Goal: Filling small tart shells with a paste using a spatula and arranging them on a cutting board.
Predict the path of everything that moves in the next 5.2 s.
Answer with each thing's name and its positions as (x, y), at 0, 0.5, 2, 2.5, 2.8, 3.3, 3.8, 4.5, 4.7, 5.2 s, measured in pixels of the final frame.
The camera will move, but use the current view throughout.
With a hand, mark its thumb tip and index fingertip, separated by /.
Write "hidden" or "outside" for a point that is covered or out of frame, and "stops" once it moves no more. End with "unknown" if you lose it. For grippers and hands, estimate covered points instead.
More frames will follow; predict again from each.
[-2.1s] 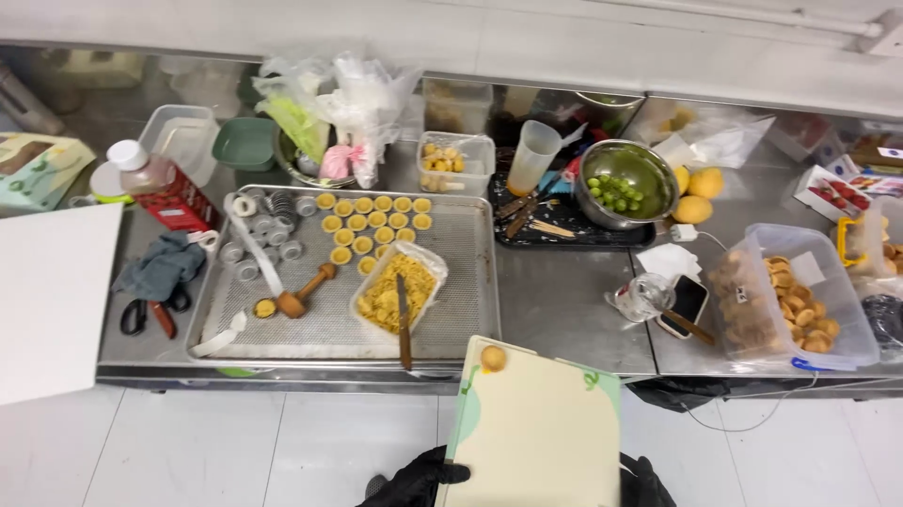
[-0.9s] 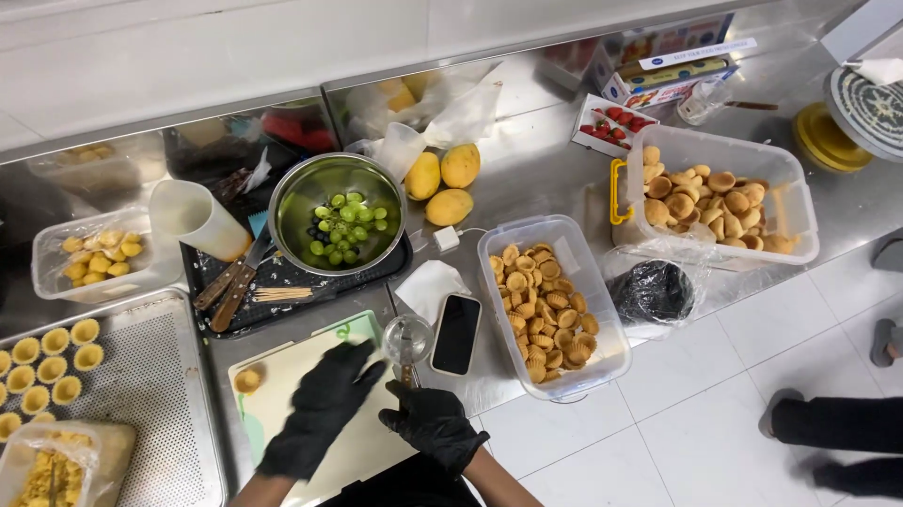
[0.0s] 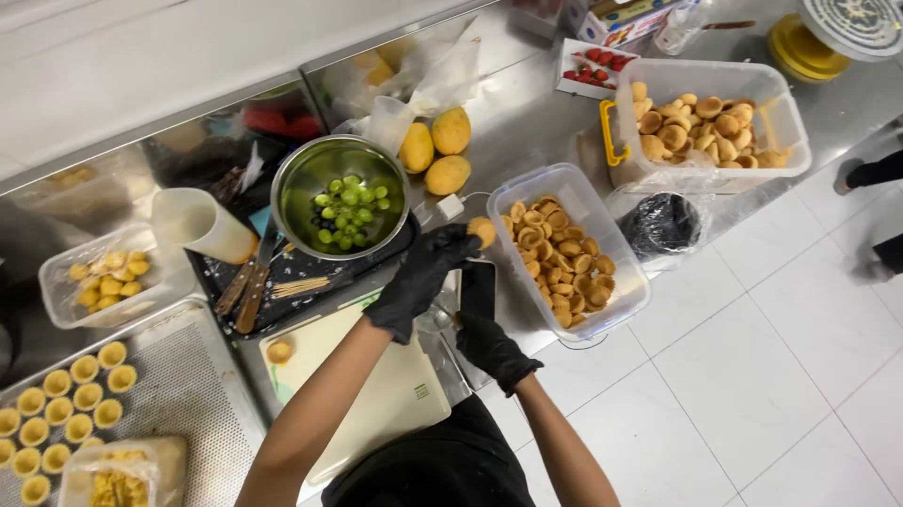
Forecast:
wooden-handled metal spatula: (449, 315) (445, 338) (453, 359) (457, 354) (453, 360) (435, 351) (434, 354) (451, 355) (460, 360) (460, 359)
baked tart shell: (481, 231) (386, 306) (432, 310) (429, 329) (452, 327) (305, 341) (302, 337) (293, 331) stops
left hand: (471, 245)/(475, 236) (377, 318)/(384, 313) (432, 330)/(430, 322) (414, 351)/(429, 326) (444, 350)/(448, 338) (311, 369)/(305, 339) (311, 360)/(299, 338) (395, 299)/(387, 266) (515, 254)/(519, 236) (545, 230)/(539, 219)
right hand: (459, 326)/(453, 322) (477, 368)/(468, 337) (483, 387)/(480, 361) (503, 369)/(487, 360) (498, 372)/(483, 369) (485, 366)/(470, 359) (485, 370)/(467, 364) (492, 374)/(476, 371) (484, 386)/(472, 373) (473, 401)/(459, 378)

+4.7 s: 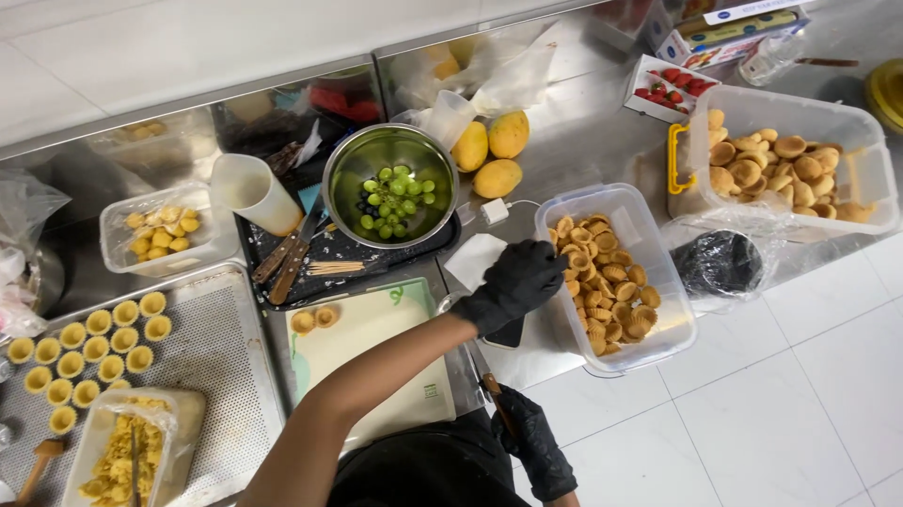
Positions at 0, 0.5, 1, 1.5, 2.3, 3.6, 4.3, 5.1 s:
wooden-handled metal spatula: (487, 377) (483, 379) (495, 369) (498, 372) (498, 367) (486, 359) (477, 367) (467, 327)
baked tart shell: hidden hidden (438, 301) (453, 310) (469, 308) (353, 310) stops
left hand: (558, 278)/(566, 260) (591, 257)/(586, 245) (435, 312)/(438, 306) (448, 311)/(454, 317) (466, 321)/(465, 308) (358, 331)/(352, 312) (539, 262)/(545, 242) (572, 259)/(567, 264)
right hand: (503, 404)/(492, 387) (491, 418)/(480, 393) (510, 401)/(494, 384) (503, 411)/(508, 387) (504, 402)/(509, 379) (504, 390)/(492, 381) (491, 397)/(477, 386) (497, 401)/(490, 394)

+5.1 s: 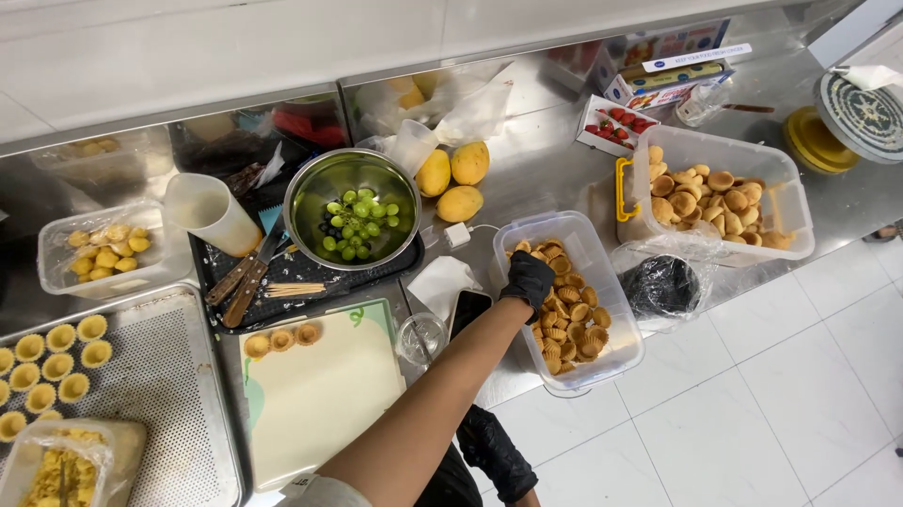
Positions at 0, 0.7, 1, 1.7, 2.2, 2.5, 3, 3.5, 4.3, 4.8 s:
wooden-handled metal spatula: (426, 351) (460, 383) (452, 388) (459, 381) (464, 381) (462, 380) (452, 392) (444, 407) (452, 387) (462, 387)
baked tart shell: hidden (407, 323) (416, 328) (420, 335) (332, 332) stops
left hand: (530, 281)/(525, 286) (400, 331)/(404, 325) (410, 334)/(417, 332) (413, 351)/(417, 342) (331, 361)/(332, 336) (334, 354)/(332, 332) (418, 308)/(420, 293) (527, 286)/(517, 282) (409, 343)/(414, 345) (410, 346)/(416, 349)
right hand: (456, 426)/(449, 419) (474, 427)/(469, 400) (469, 445)/(468, 395) (470, 425)/(470, 407) (477, 424)/(475, 403) (476, 426)/(475, 392) (477, 422)/(468, 402) (479, 421)/(472, 399) (468, 431)/(467, 401) (479, 437)/(475, 425)

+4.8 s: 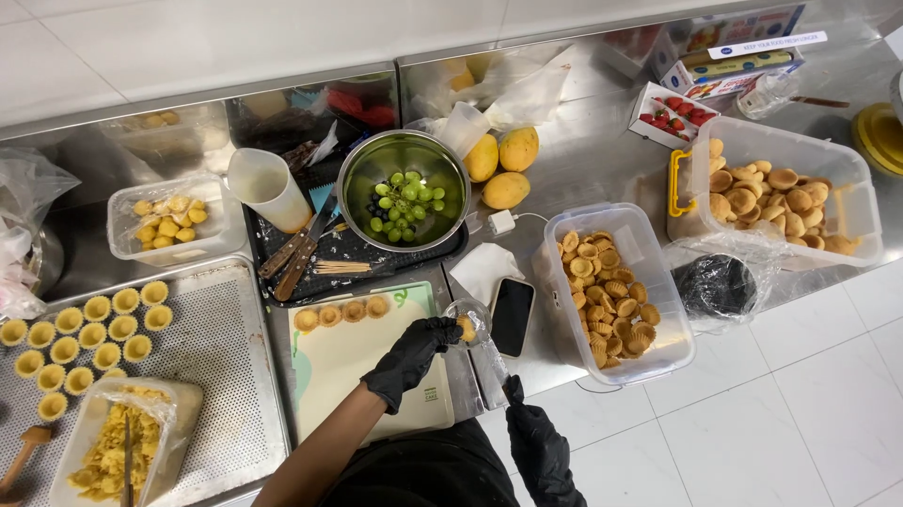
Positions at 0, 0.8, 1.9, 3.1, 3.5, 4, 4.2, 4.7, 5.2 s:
wooden-handled metal spatula: (501, 373) (496, 368) (489, 374) (487, 382) (505, 366) (499, 371) (505, 369) (494, 357) (480, 341)
baked tart shell: (466, 328) (406, 308) (399, 301) stops
baked tart shell: hidden hidden hidden (613, 293) (468, 289) (466, 314) (468, 318) (449, 329) (309, 338)
left hand: (455, 328)/(460, 332) (398, 336)/(406, 305) (405, 319)/(406, 291) (605, 305)/(621, 278) (457, 303)/(460, 280) (460, 325)/(464, 307) (457, 323)/(462, 310) (443, 347)/(445, 327) (311, 368)/(318, 337)
right hand: (515, 424)/(511, 412) (505, 409)/(512, 383) (514, 406)/(501, 386) (503, 412)/(496, 398) (527, 406)/(515, 391) (508, 420)/(512, 397) (516, 420)/(516, 408) (506, 398)/(507, 362) (486, 355)/(492, 360)

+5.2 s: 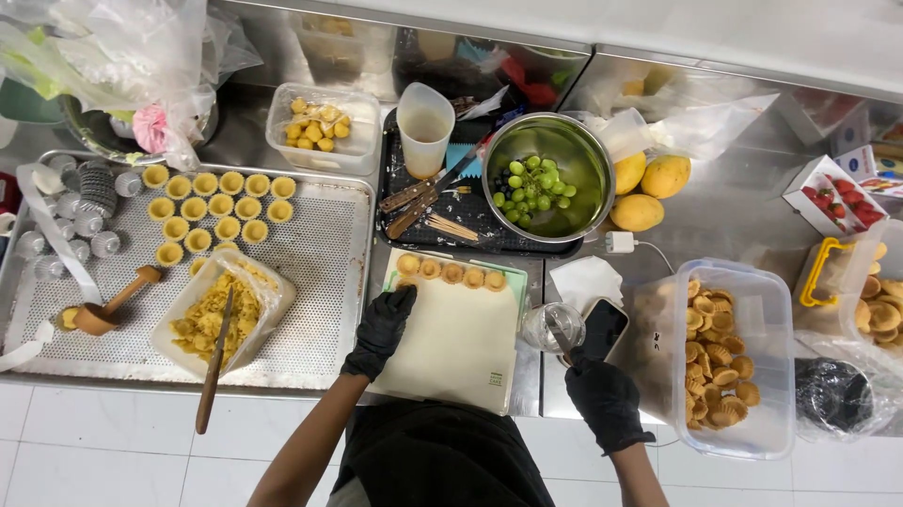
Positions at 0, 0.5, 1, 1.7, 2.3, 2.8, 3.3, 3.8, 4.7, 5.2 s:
left hand: (396, 313)/(414, 287) (432, 292)/(422, 260) (451, 302)/(440, 266) (454, 304)/(446, 267) (454, 303)/(448, 272) (450, 300)/(445, 270) (449, 298)/(446, 271) (432, 289)/(432, 263) (420, 286)/(410, 285) (422, 284)/(411, 285)
right hand: (574, 368)/(576, 375) (472, 315)/(485, 279) (465, 313)/(484, 279) (464, 308)/(488, 280) (462, 306)/(491, 282) (455, 313)/(470, 276) (449, 307)/(471, 276) (478, 308)/(503, 278) (457, 352)/(459, 331) (455, 355)/(457, 335)

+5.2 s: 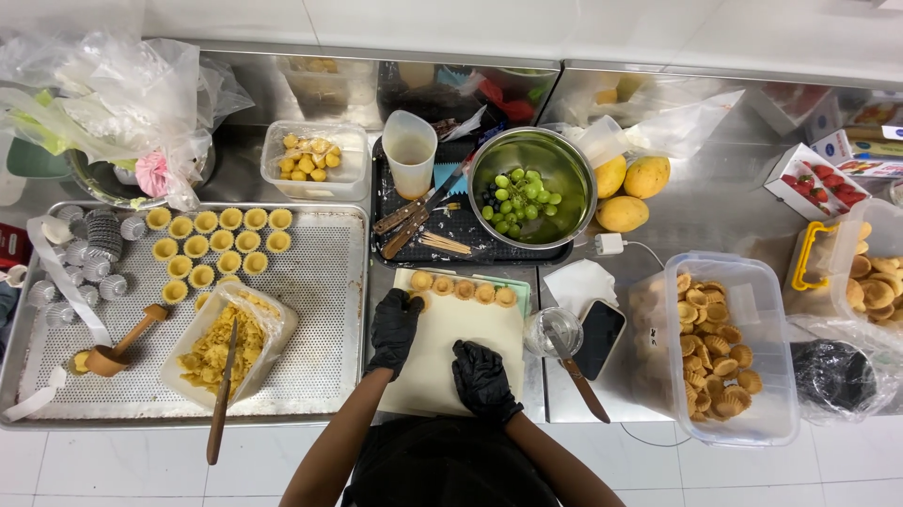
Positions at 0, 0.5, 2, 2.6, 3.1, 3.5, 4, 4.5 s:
wooden-handled metal spatula: (574, 370) (574, 370) (574, 370) (574, 370) hidden hidden hidden (583, 355)
baked tart shell: (419, 301) hidden hidden hidden (460, 308) stops
left hand: (420, 301)/(409, 303) (419, 303)/(418, 283) (435, 310)/(447, 287) (474, 299)/(483, 278) (700, 349)/(699, 343) (690, 341)/(690, 330) (742, 384)/(757, 372) (646, 307)/(650, 294)
right hand: (458, 367)/(458, 347) (458, 367)/(458, 348) (464, 370)/(462, 351) (516, 367)/(527, 340) (549, 357)/(553, 347) (536, 359)/(540, 348) (539, 365)/(546, 353) (579, 376)/(581, 357)

